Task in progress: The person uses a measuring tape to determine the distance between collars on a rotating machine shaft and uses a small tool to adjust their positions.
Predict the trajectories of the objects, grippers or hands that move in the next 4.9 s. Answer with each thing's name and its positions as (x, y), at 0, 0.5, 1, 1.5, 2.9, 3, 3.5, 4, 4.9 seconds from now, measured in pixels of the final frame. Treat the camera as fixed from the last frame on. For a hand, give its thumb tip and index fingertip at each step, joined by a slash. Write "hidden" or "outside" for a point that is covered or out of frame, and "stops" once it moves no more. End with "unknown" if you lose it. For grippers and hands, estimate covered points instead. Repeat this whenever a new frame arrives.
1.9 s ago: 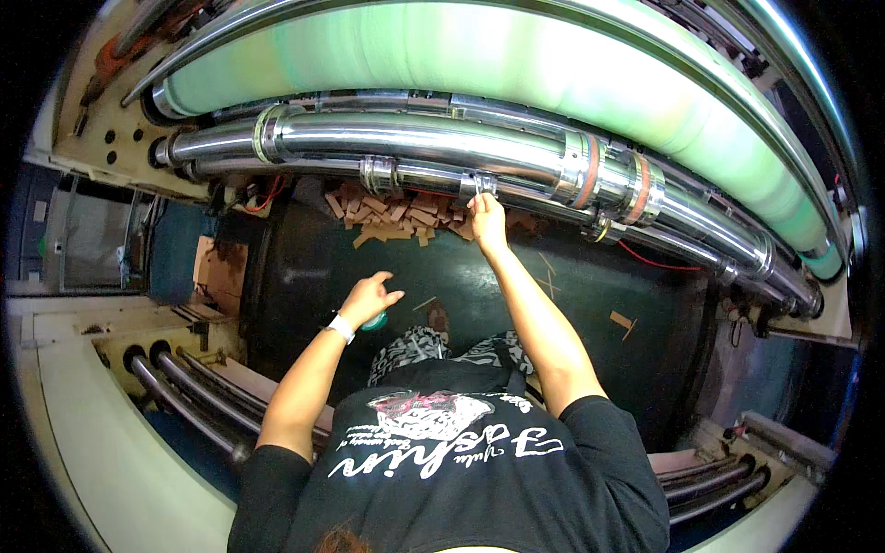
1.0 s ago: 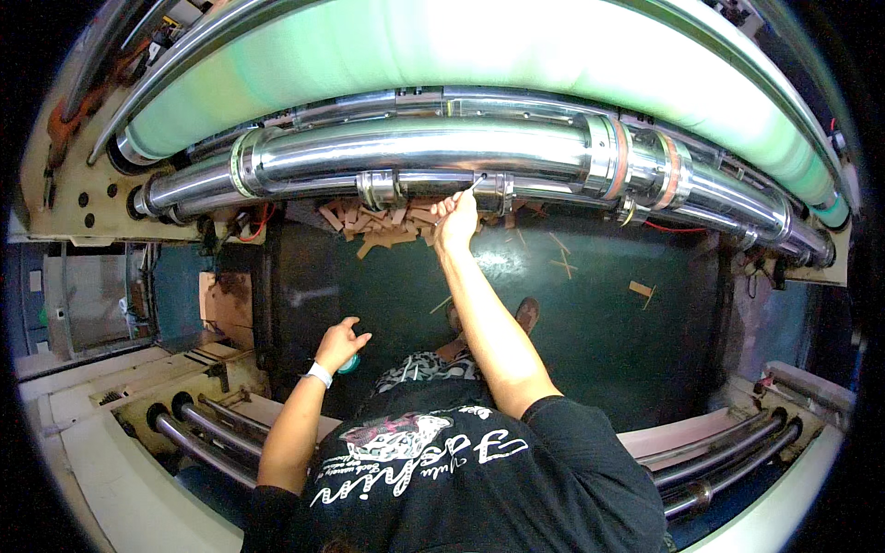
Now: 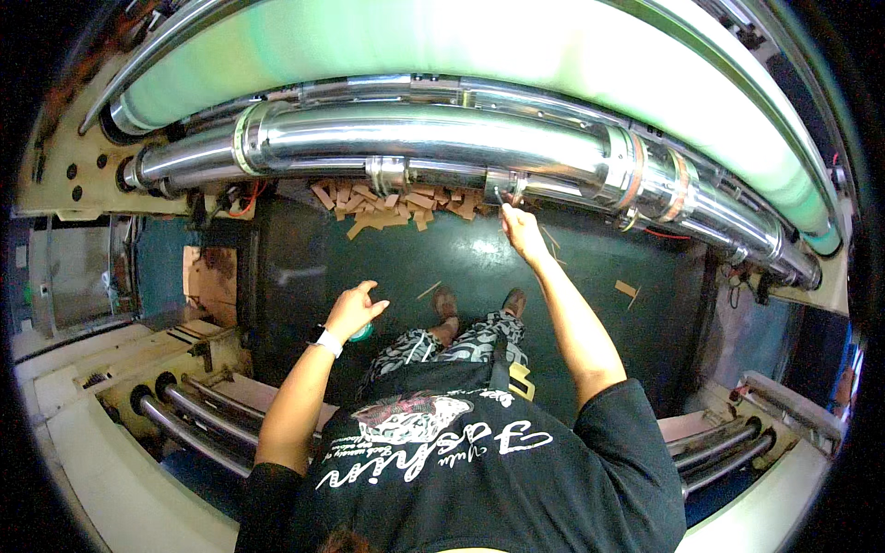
green tape measure: (361, 332) (455, 297) (436, 252) (430, 212) (408, 214) stops
metal hex key: (501, 199) (583, 215) (657, 235) (649, 237) (447, 221) (446, 220) (441, 219) stops
small steel shaft collar: (506, 184) (506, 184) (506, 184) (506, 184) (457, 178) (456, 177) (450, 177) stops
left hand: (384, 307)/(373, 285) (497, 286)/(479, 214) (472, 237)/(465, 237) (453, 182)/(445, 183) (426, 183)/(422, 183) (426, 183)/(422, 183) (428, 182)/(419, 184) (420, 181)/(416, 182) (419, 179)/(419, 178)
right hand: (503, 207)/(506, 231) (483, 263)/(478, 256) (639, 240)/(636, 244) (638, 223)/(631, 236) (474, 193)/(446, 195) (474, 191)/(447, 191) (469, 191)/(440, 191) stops

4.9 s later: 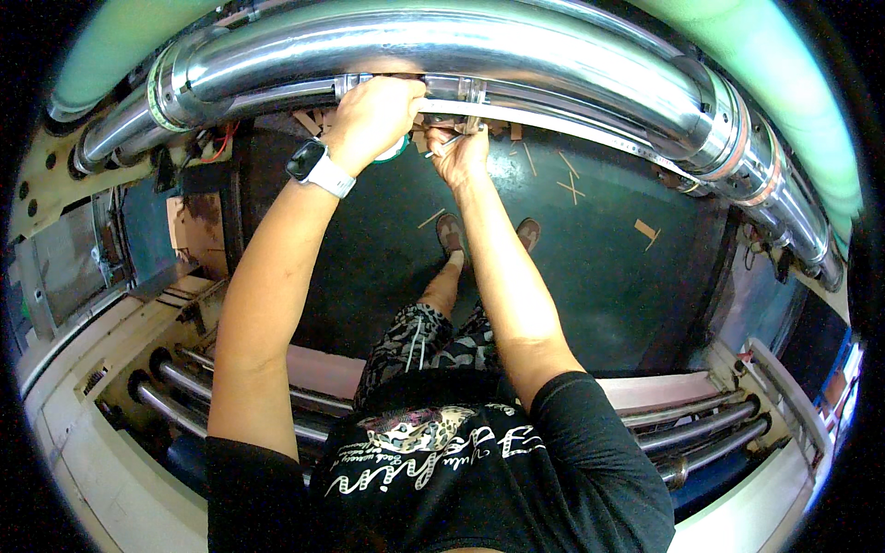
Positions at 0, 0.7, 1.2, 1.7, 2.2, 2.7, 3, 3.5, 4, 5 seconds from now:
green tape measure: (393, 147) (394, 147) (399, 131) (380, 288) (283, 287) (252, 296) (257, 291) (337, 286) (370, 283) (374, 291)
metal hex key: (444, 145) (444, 148) (474, 173) (467, 157) (507, 105) (456, 136) (453, 130) (706, 168) (680, 133) (699, 152)
left hand: (417, 101)/(417, 98) (425, 98)/(415, 102) (423, 105)/(415, 108) (412, 260)/(398, 259) (296, 260)/(290, 262) (267, 271)/(260, 274) (284, 256)/(272, 264) (372, 250)/(355, 255) (407, 252)/(385, 252) (397, 252)/(384, 256)
right hand: (483, 110)/(448, 108) (477, 113)/(448, 115) (489, 165)/(467, 168) (475, 164)/(489, 160) (484, 127)/(512, 124) (456, 141)/(455, 154) (445, 140)/(453, 156) (704, 188)/(688, 190) (691, 134)/(676, 142) (704, 151)/(695, 188)

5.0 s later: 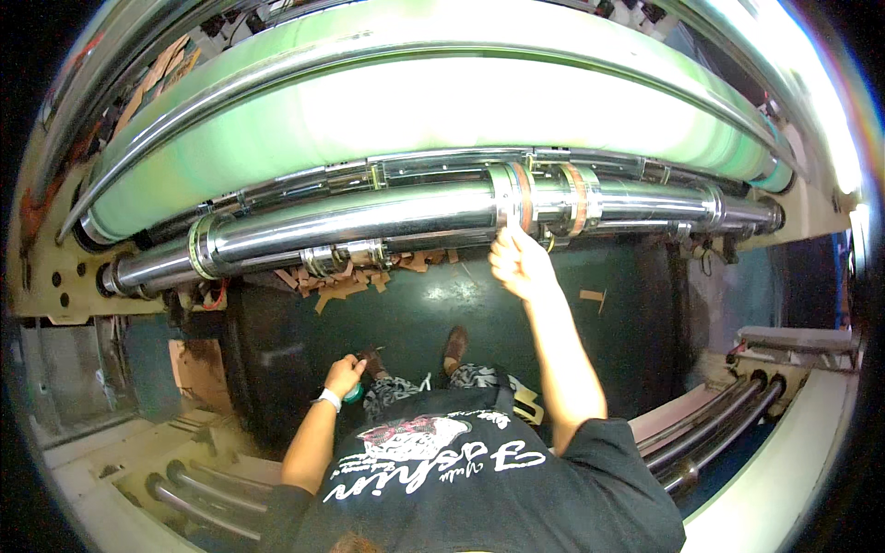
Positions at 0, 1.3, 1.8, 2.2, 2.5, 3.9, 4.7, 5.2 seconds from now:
green tape measure: (353, 393) hidden hidden hidden hidden (264, 380) (260, 395) (248, 396)
metal hex key: (509, 221) (335, 178) (332, 168) (336, 179) (337, 172) hidden hidden (337, 247)
large steel collar with orange band: (513, 195) (346, 219) (358, 219) (360, 224) (361, 219) (351, 213) stops
left hand: (364, 362)/(356, 367) (353, 249)/(330, 199) (355, 234)/(342, 187) (357, 245)/(343, 190) (356, 241)/(345, 181) (276, 361)/(262, 341) (270, 375)/(262, 362) (259, 377)/(251, 365)
right hand: (514, 219)/(514, 245) (345, 178)/(353, 175) (344, 173)/(357, 174) (345, 178)/(360, 179) (345, 173)/(361, 174) (377, 231)/(385, 224) (361, 277)/(363, 281) (335, 244)/(331, 257)

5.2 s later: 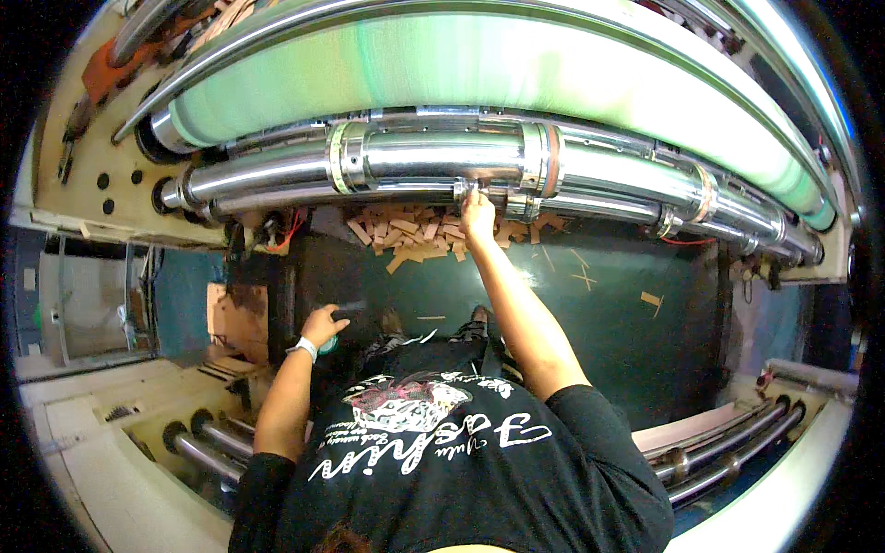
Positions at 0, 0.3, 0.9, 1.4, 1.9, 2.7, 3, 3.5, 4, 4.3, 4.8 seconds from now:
green tape measure: (328, 343) (283, 341) (291, 338) (318, 348) (322, 375) (341, 356) (339, 352) (471, 251) (406, 239) (346, 244) (324, 296)
metal hex key: (474, 194) (474, 187) (480, 191) (470, 189) (478, 194) (480, 222) (482, 219) (483, 221) (425, 236) (389, 246) (331, 263)
small steel shaft collar: (469, 195) (469, 195) (469, 195) (469, 195) (469, 195) (469, 195) (469, 195) (466, 204) (395, 212) (335, 208) (334, 207)
left hand: (348, 322)/(337, 310) (299, 322)/(290, 313) (309, 318)/(301, 309) (340, 330)/(330, 317) (339, 353)/(328, 342) (363, 337)/(353, 323) (362, 328)/(354, 319) (447, 224)/(473, 224) (384, 217)/(402, 211) (328, 222)/(353, 216) (325, 249)/(337, 256)
right hand: (474, 190)/(465, 204) (472, 185)/(463, 196) (484, 190)/(476, 193) (474, 186)/(465, 193) (485, 186)/(483, 202) (487, 225)/(499, 238) (486, 221)/(493, 226) (482, 224)/(493, 225) (414, 225)/(423, 225) (366, 229)/(368, 227) (325, 272)/(335, 274)

